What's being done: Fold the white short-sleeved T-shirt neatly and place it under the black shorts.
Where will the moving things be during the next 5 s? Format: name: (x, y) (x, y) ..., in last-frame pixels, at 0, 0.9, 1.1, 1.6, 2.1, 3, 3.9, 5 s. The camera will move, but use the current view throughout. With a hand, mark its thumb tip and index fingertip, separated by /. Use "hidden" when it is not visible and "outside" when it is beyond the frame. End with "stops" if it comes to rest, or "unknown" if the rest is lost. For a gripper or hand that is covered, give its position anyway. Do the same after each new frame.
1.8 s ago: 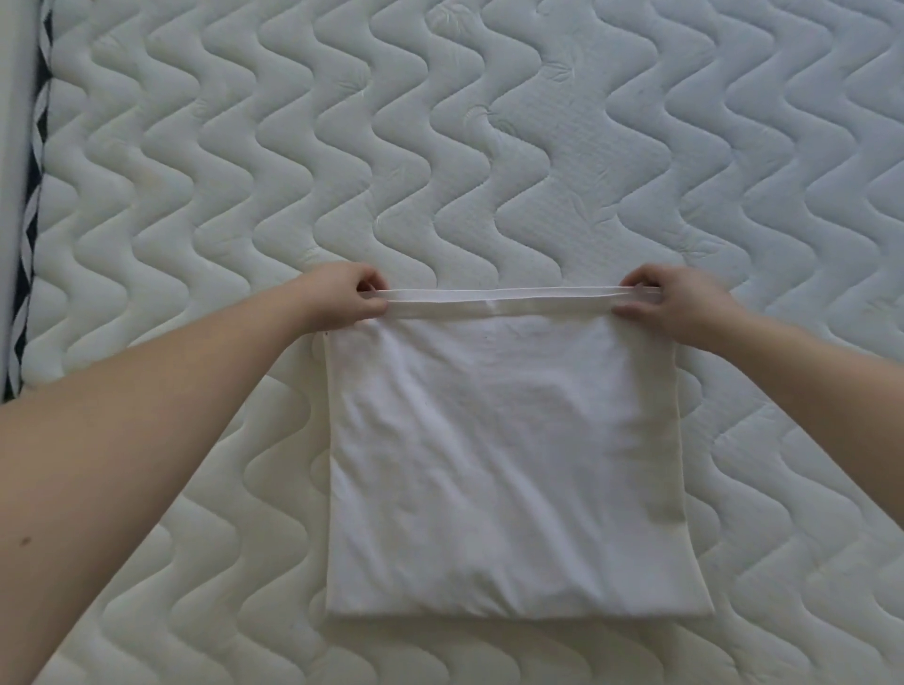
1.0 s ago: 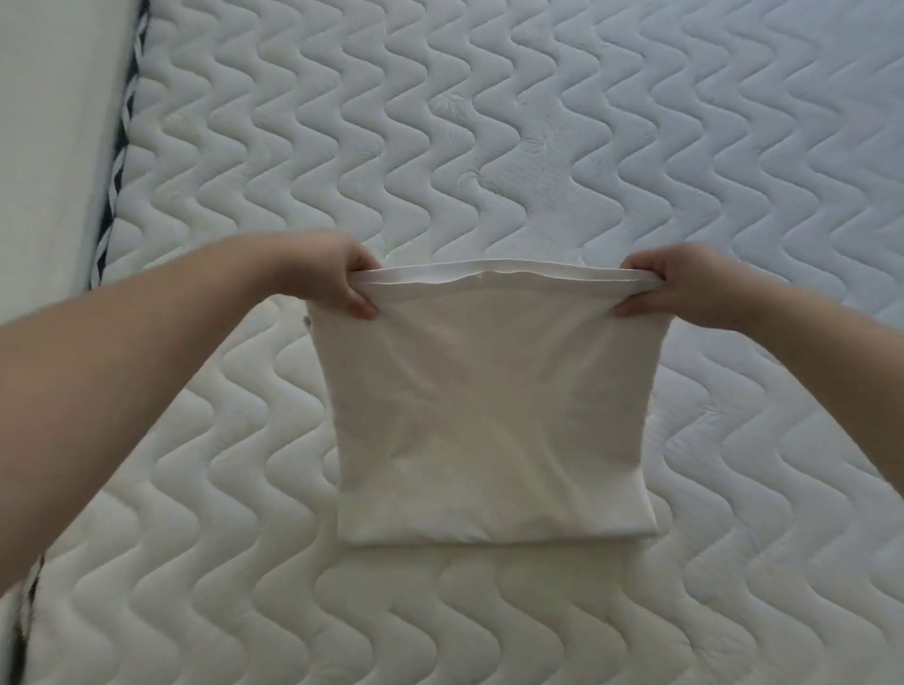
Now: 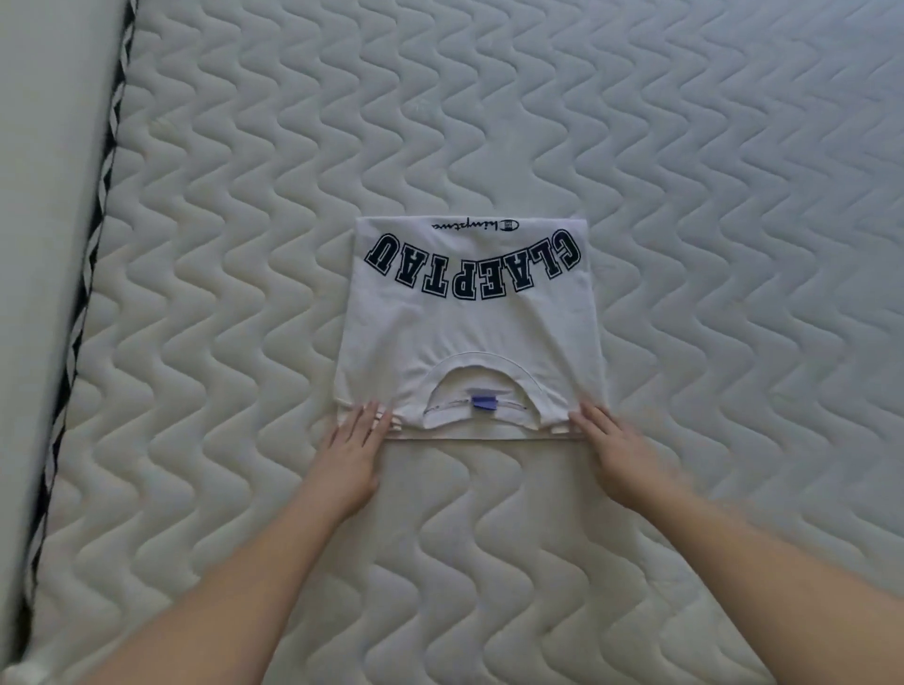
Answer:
white T-shirt with black lettering: (472, 322) (474, 320) (473, 320) (472, 320) (474, 321) (455, 354) (392, 380) (368, 396)
left hand: (370, 465)/(385, 410) (351, 378)/(341, 382) (350, 375)/(348, 378) (353, 358)/(347, 360) (356, 376)/(341, 380) (319, 375)/(314, 377) (323, 496)/(329, 503) (287, 522)/(282, 516)
right hand: (597, 449)/(572, 411) (587, 392)/(598, 391) (589, 391)/(597, 390) (580, 376)/(589, 380) (583, 383)/(606, 385) (543, 471)/(550, 483) (419, 482)/(414, 498) (289, 313)/(273, 288)

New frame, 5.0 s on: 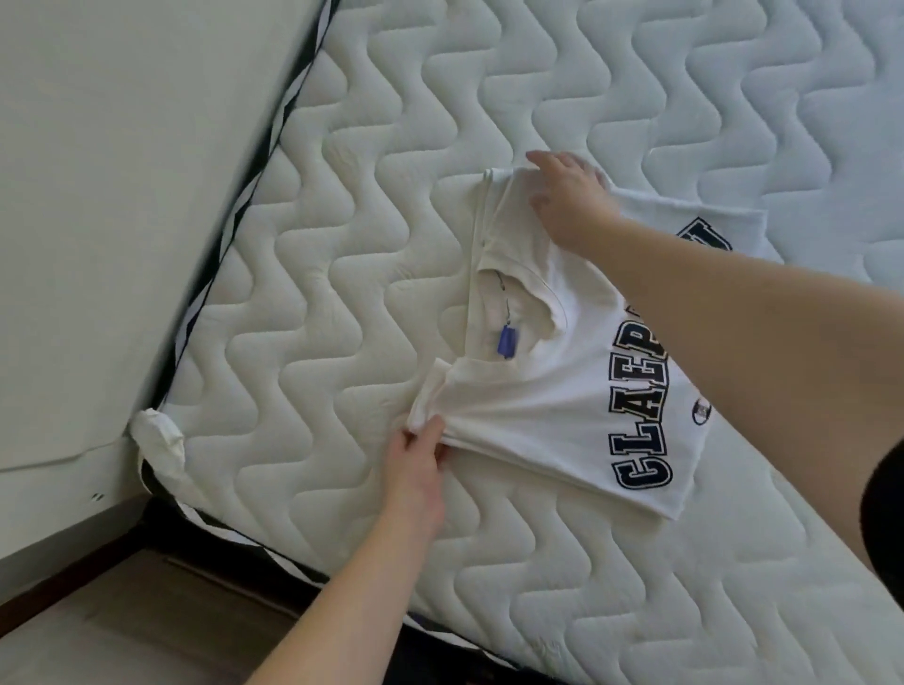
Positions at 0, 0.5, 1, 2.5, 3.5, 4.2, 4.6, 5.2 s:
white T-shirt with black lettering: (586, 339) (584, 347) (606, 346) hidden hidden hidden hidden hidden
left hand: (441, 417)/(434, 407) (481, 406)/(463, 407) (481, 413)/(483, 400) unknown
right hand: (540, 197)/(532, 156) (520, 214)/(544, 202) (667, 219)/(708, 223) unknown

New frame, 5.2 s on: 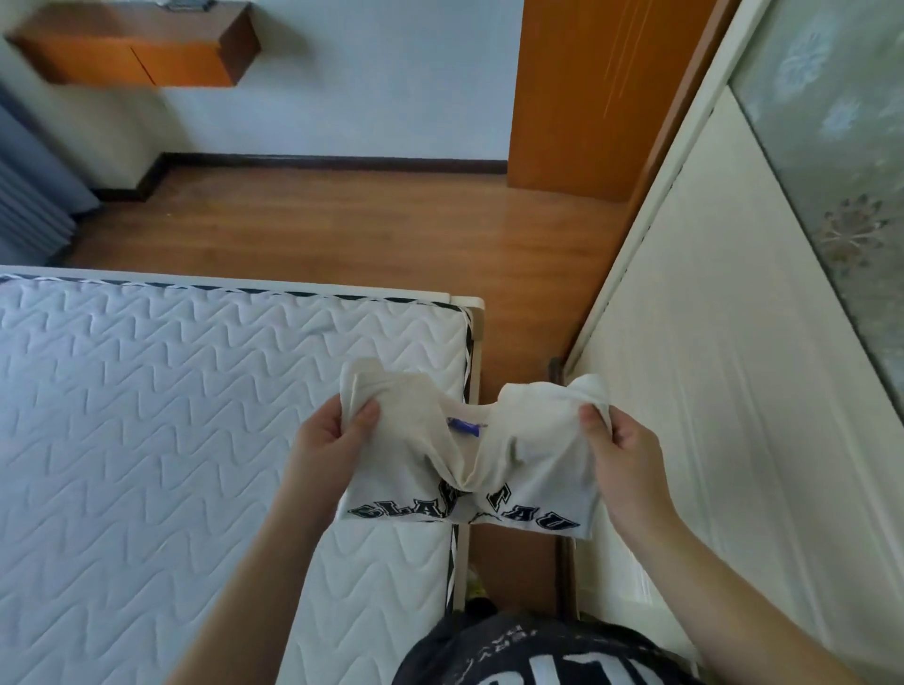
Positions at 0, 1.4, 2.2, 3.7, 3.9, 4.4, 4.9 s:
white T-shirt with black lettering: (472, 469) (384, 210) (410, 160) (368, 64) (321, 62) (230, 47) (138, 33)
left hand: (371, 401)/(380, 396) (303, 213)/(305, 216) (325, 172)/(330, 167) (307, 68)/(309, 74) (269, 62)/(271, 72) (173, 43)/(175, 55) (83, 35)/(82, 45)
right hand: (584, 400)/(566, 419) (421, 151)/(415, 154) (461, 100)/(459, 107) (376, 25)/(371, 32) (330, 30)/(325, 31) (233, 11)/(230, 20) (130, 6)/(125, 8)

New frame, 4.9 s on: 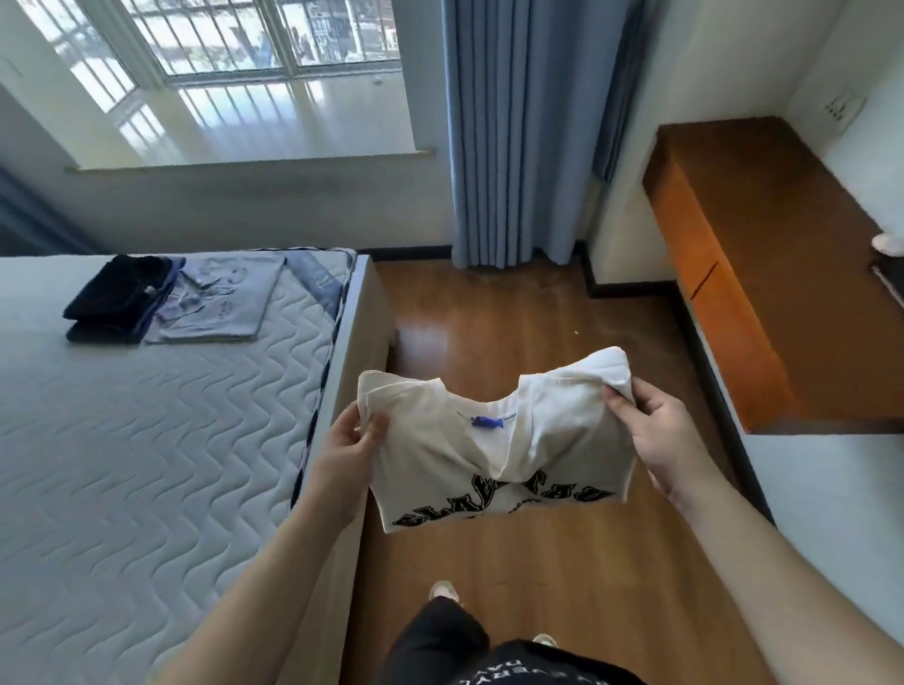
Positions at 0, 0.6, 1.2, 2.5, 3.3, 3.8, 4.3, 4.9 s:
white T-shirt with black lettering: (500, 459) (407, 288) (370, 209) (260, 210) (221, 244) (221, 279) (235, 300) (226, 295)
left hand: (387, 410)/(393, 401) (325, 269)/(327, 265) (300, 213)/(299, 211) (207, 236)/(204, 234) (177, 270)/(175, 269) (152, 313)/(143, 307) (154, 331)/(147, 343) (239, 327)/(239, 338)
right hand: (601, 390)/(590, 383) (471, 238)/(461, 230) (399, 148)/(394, 151) (260, 162)/(253, 165) (210, 202)/(221, 211) (192, 237)/(202, 243) (194, 251)/(198, 257) (262, 258)/(273, 254)

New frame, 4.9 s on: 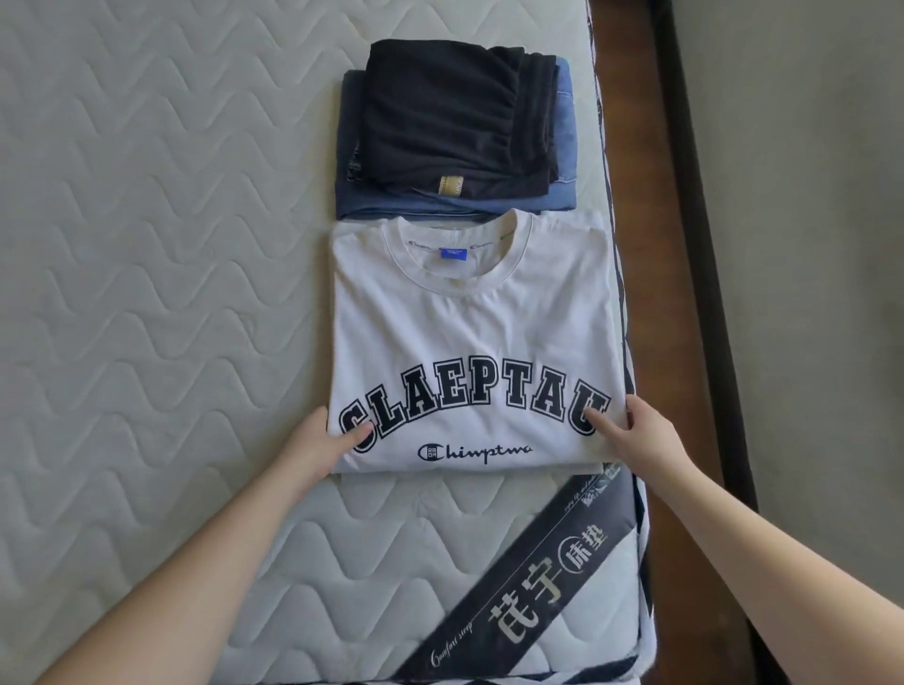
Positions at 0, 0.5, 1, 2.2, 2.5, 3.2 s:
left hand: (369, 427)/(356, 422) (341, 435)/(329, 444) (445, 404)/(433, 363) (403, 276)/(376, 236) (407, 279)/(381, 238) (423, 493)/(408, 453)
right hand: (584, 409)/(610, 427) (588, 439)/(602, 456) (496, 405)/(504, 362) (526, 253)/(548, 216) (527, 255)/(551, 220) (500, 492)/(499, 441)

